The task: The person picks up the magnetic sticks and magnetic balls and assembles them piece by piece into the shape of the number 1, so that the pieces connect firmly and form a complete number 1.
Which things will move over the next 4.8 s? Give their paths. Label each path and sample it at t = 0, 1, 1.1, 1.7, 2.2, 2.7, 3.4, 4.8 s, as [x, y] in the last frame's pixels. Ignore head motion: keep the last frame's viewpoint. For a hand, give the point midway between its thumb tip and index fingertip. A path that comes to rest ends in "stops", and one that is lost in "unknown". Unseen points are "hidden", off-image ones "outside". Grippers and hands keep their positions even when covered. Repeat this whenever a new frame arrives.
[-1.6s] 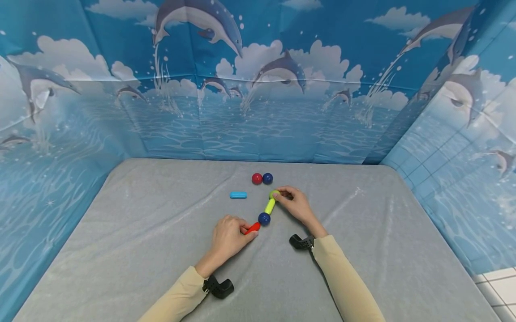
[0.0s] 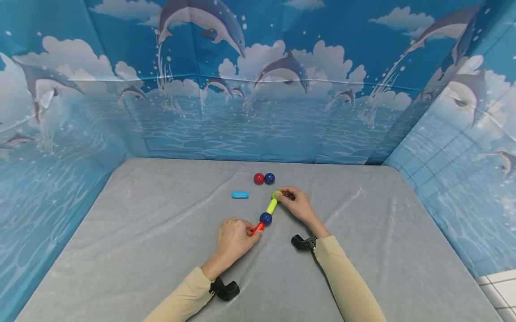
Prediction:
red magnetic stick: [258, 229] [260, 227] [260, 227] [264, 225] [268, 221] [270, 218] stops
dark blue magnetic ball: [266, 218] [266, 217] [267, 217] [270, 215] [273, 211] stops
lime green magnetic stick: [272, 206] [273, 204] [273, 204] [276, 202] [279, 200] [282, 198] stops
lime green magnetic ball: [277, 195] [277, 193] [277, 194] [280, 192] [284, 190] [288, 188] stops
left hand: [266, 232] [267, 230] [268, 230] [272, 227] [276, 224] [278, 220] stops
right hand: [284, 193] [289, 191] [291, 193] [287, 207] stops

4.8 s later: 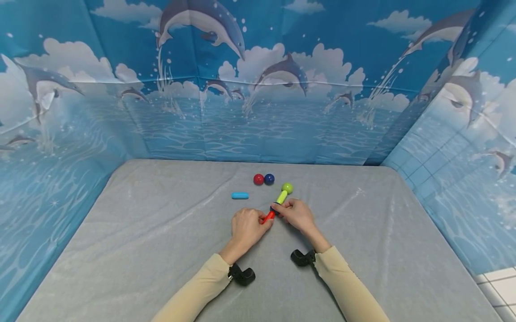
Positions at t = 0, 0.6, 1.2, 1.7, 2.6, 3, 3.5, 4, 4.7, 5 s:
red magnetic ball: [259, 180] [259, 180] [259, 180] [259, 180] [259, 179] [259, 179] [256, 179] [256, 182] [258, 190] [259, 195]
left hand: [277, 220] [272, 210] [264, 193] [266, 181] [268, 179] [270, 179] [268, 179] [266, 182] [269, 191] [270, 196]

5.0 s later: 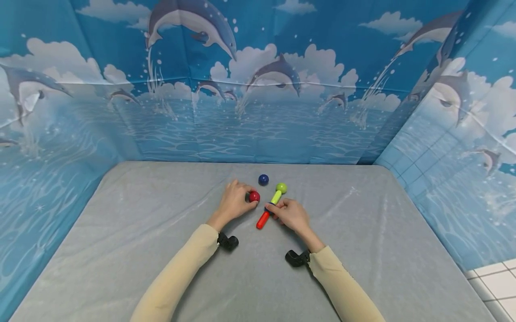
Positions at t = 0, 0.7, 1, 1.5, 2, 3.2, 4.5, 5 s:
red magnetic ball: [254, 197] [253, 208] [252, 209] [251, 211] [250, 214] [250, 222] [250, 226] [251, 226]
left hand: [265, 198] [263, 207] [262, 209] [261, 211] [260, 214] [261, 222] [260, 226] [261, 226]

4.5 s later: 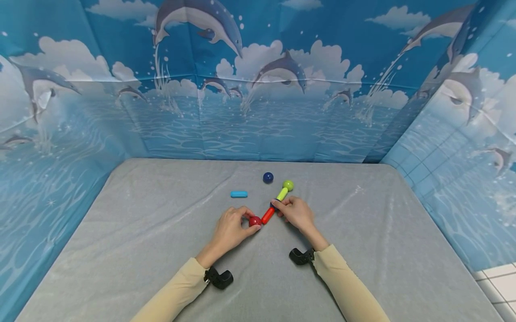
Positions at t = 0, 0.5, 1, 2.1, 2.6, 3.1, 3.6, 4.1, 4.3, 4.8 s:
red magnetic ball: [255, 222] [256, 223] [257, 223] [263, 225] [265, 226] [267, 226] [267, 226] [267, 224] stops
left hand: [264, 222] [265, 223] [267, 224] [272, 225] [275, 227] [276, 227] [276, 227] [277, 225] stops

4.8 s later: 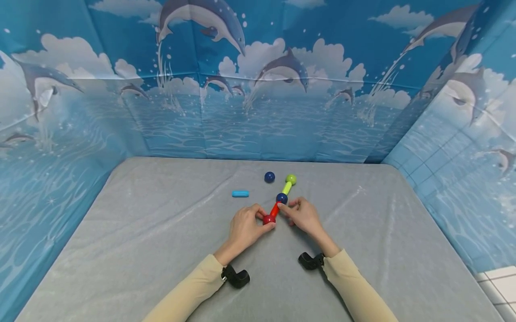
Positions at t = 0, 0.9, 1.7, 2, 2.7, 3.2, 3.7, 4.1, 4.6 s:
left hand: [279, 220] [280, 216] [279, 218] [269, 213] [253, 193] [252, 193] [252, 193] [252, 195] [250, 202]
right hand: [292, 206] [286, 217] [282, 221] stops

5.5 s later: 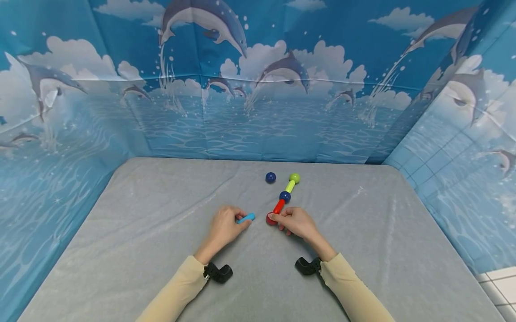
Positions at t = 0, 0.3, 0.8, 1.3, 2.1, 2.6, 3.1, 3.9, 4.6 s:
light blue magnetic stick: [247, 218] [249, 221] [255, 226] [261, 228] [265, 228] stops
left hand: [257, 219] [258, 222] [264, 226] [270, 229] [274, 230] stops

